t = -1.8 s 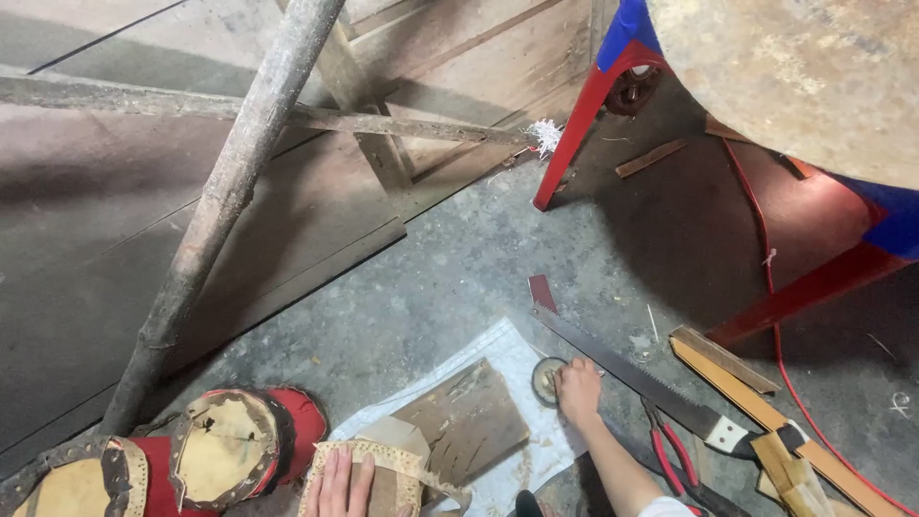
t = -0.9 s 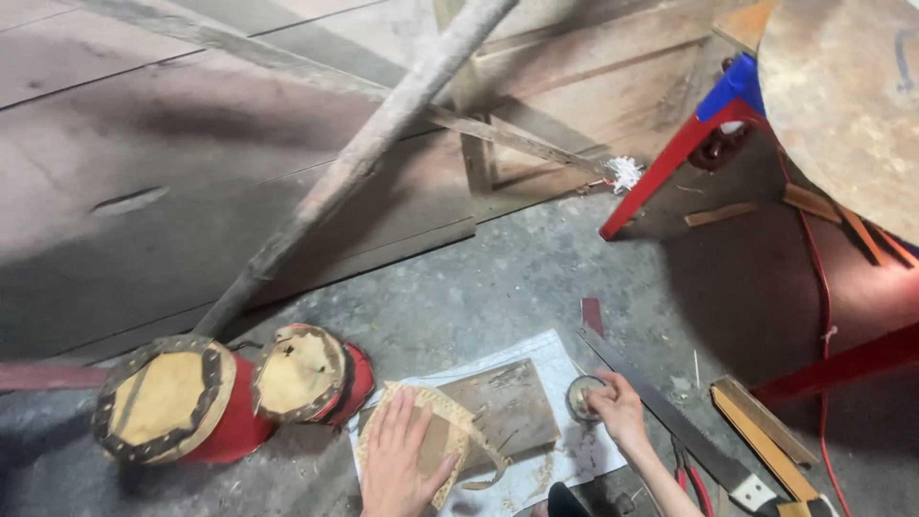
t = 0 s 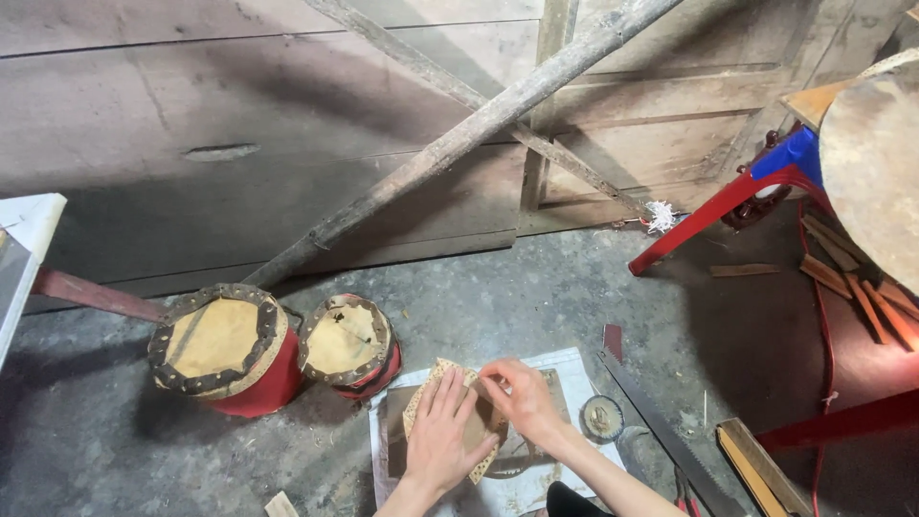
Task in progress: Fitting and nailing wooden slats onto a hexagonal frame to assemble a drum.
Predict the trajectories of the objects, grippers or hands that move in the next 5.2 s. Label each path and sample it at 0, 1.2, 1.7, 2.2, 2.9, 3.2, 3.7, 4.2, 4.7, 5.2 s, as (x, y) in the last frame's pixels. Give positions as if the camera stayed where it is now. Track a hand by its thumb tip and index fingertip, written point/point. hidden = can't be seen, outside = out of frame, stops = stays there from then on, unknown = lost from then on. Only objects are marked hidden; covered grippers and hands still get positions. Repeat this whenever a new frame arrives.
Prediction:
left hand: (497, 438)/(473, 389) (498, 439)/(474, 388) (497, 440)/(474, 387) (496, 439)/(474, 388) (486, 429)/(473, 387) (472, 416)/(473, 386) (466, 408)/(464, 380) (476, 398)/(471, 377) (477, 386)/(473, 381) (476, 385)/(472, 379)

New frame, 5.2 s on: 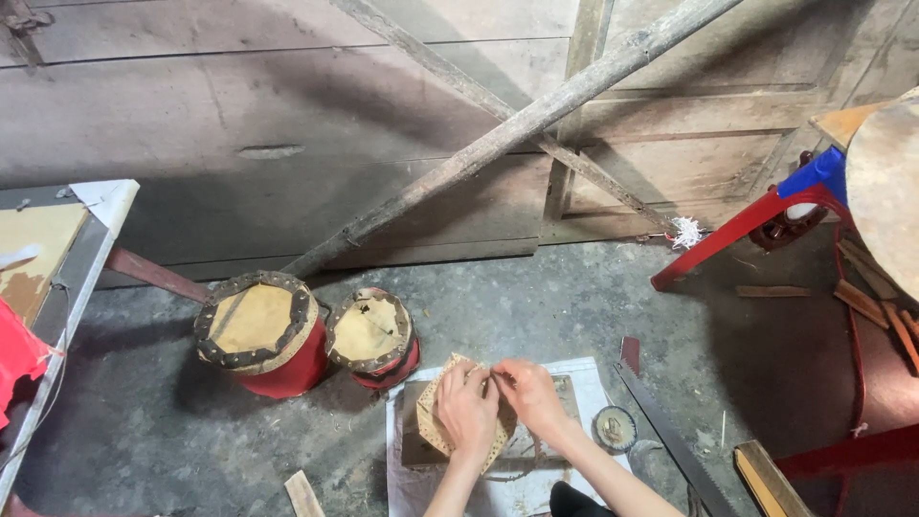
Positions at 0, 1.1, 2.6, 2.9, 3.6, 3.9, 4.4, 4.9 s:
claw hammer: hidden hidden hidden (700, 474) (529, 412) (521, 405) stops
right hand: (501, 384)/(495, 372) outside unknown

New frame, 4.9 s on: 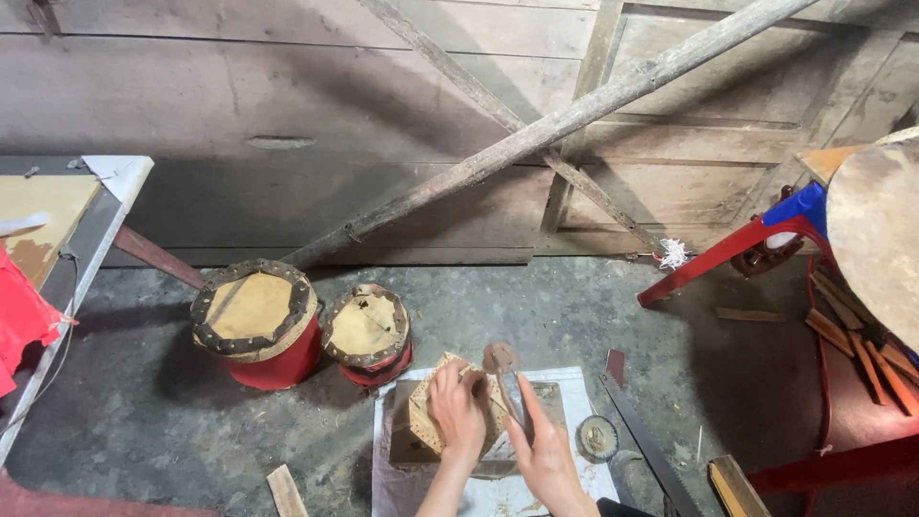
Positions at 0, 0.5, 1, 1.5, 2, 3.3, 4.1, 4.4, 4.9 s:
right hand: (510, 428)/(521, 380) (509, 430)/(515, 381) (509, 429)/(519, 380) (507, 429)/(523, 380) (506, 427)/(515, 378) (506, 428)/(516, 378) (505, 426)/(515, 381) (514, 426)/(528, 377) (514, 406)/(522, 385)

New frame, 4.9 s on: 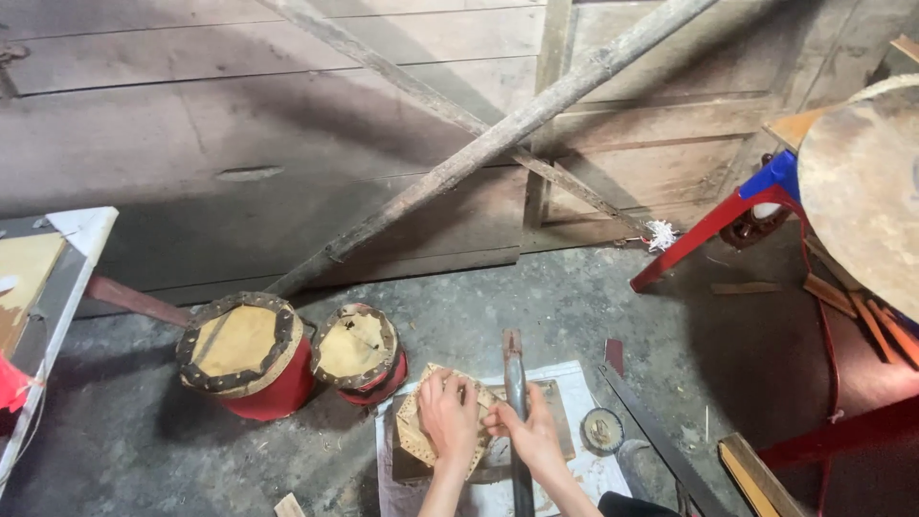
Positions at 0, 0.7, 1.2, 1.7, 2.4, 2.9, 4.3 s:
claw hammer: (515, 392) (512, 395) (526, 386) (514, 372) (504, 372) (496, 364) (488, 368)
right hand: (502, 408)/(509, 386) (497, 407)/(505, 391) (515, 405)/(522, 380) (510, 395)/(504, 371) (503, 389)/(493, 364) (495, 378)/(489, 365) (486, 382)/(480, 366)

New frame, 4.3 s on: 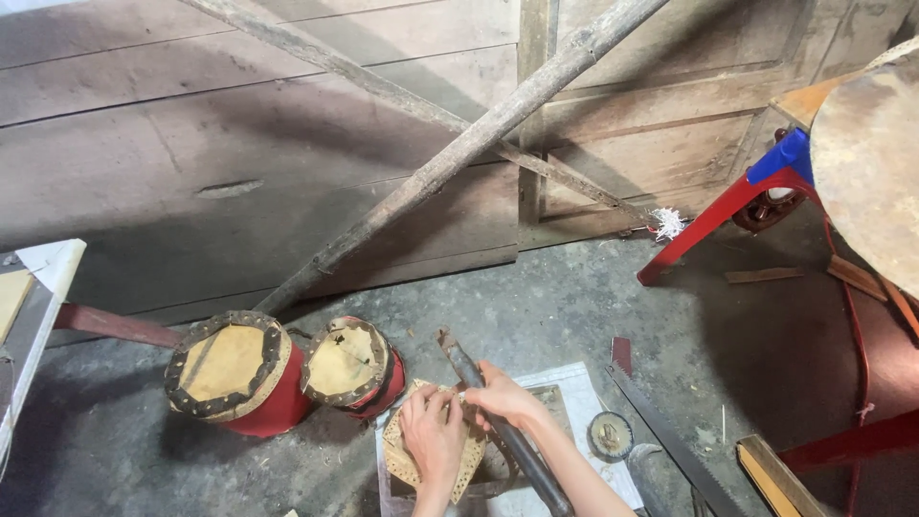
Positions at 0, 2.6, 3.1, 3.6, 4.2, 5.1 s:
right hand: (471, 398)/(466, 380) (697, 488)/(696, 474) (464, 393)/(467, 385) (461, 395)/(457, 388) (467, 391)/(464, 387) (461, 401)/(461, 389)

